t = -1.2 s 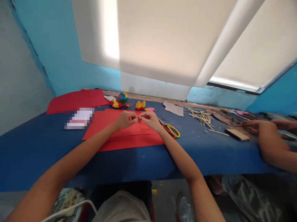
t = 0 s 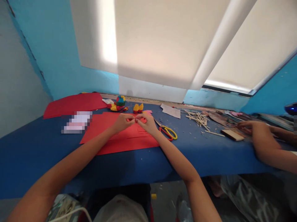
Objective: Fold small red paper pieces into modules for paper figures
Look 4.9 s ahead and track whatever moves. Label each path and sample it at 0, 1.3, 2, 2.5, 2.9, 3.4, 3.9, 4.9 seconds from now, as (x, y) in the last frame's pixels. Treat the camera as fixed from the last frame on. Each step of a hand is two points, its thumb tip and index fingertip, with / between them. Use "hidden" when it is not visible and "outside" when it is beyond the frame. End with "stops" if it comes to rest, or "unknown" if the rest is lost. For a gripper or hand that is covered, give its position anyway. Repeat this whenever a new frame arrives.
left hand: (134, 120)/(135, 123) (132, 113)/(133, 118) (134, 118)/(135, 119) (136, 118)/(135, 120) (137, 119)/(136, 120) (136, 122)/(135, 123) (136, 118)/(136, 122) (134, 117)/(134, 120)
right hand: (136, 119)/(136, 120) (137, 117)/(137, 113) (137, 117)/(137, 118) (138, 116)/(137, 117) (137, 117)/(137, 118) (136, 118)/(137, 120) stops

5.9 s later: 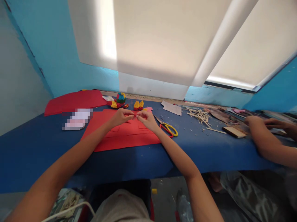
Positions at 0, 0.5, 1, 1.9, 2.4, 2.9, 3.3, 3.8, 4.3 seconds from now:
narrow red paper strip: (128, 122) (128, 122) (128, 122) (128, 122) (128, 122) (130, 118) (132, 114) stops
right hand: (137, 116)/(136, 117) (136, 116)/(133, 115) (136, 117)/(133, 116) (138, 115)/(136, 115) (136, 118)/(135, 118) (140, 113)/(140, 113) (141, 115)/(138, 114) (141, 115)/(138, 113) (140, 117)/(138, 116)

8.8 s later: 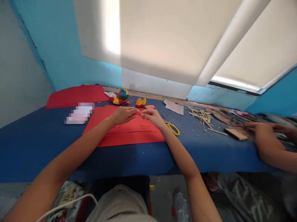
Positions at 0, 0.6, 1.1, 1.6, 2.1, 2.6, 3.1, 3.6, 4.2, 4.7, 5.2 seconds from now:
small folded red paper piece: (140, 113) (140, 112) (140, 113) (141, 112) (133, 113) (136, 111) (139, 113) (139, 113) (139, 114) (139, 114) (138, 109)
narrow red paper strip: (135, 113) (136, 113) (136, 114) (136, 114) (129, 122) stops
left hand: (137, 116)/(138, 114) (138, 114)/(139, 112) (139, 116)/(139, 115) (139, 116)/(139, 114) (135, 115)/(135, 114) (136, 112)/(136, 114) (139, 115)/(137, 115) (138, 113)/(137, 116) (137, 115)/(136, 118) (139, 118)/(137, 121) unknown
right hand: (141, 115)/(141, 114) (141, 113)/(142, 114) (140, 114)/(140, 115) (141, 114)/(141, 115) (147, 120)/(145, 120) (139, 120)/(137, 114) (141, 114)/(141, 110) (140, 112)/(140, 115) (139, 113)/(141, 116) (139, 114)/(141, 118) (144, 112)/(142, 108)

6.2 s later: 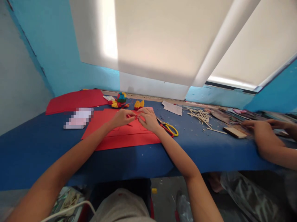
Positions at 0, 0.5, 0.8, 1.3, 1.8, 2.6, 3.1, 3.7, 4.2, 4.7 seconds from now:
right hand: (138, 117)/(137, 118) (137, 114)/(138, 110) (139, 111)/(138, 112) (140, 112)/(139, 113) (136, 119)/(135, 114) (138, 116)/(137, 113) (138, 117)/(136, 117) (140, 118)/(135, 119) (139, 119)/(135, 121) (138, 115)/(137, 113)

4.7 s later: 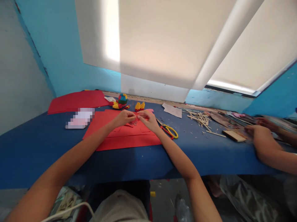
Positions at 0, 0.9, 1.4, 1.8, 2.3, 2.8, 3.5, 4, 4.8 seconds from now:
right hand: (139, 117)/(138, 115) (142, 117)/(139, 114) (139, 117)/(140, 118) (139, 116)/(140, 118) (144, 110)/(141, 108) (141, 118)/(140, 117) stops

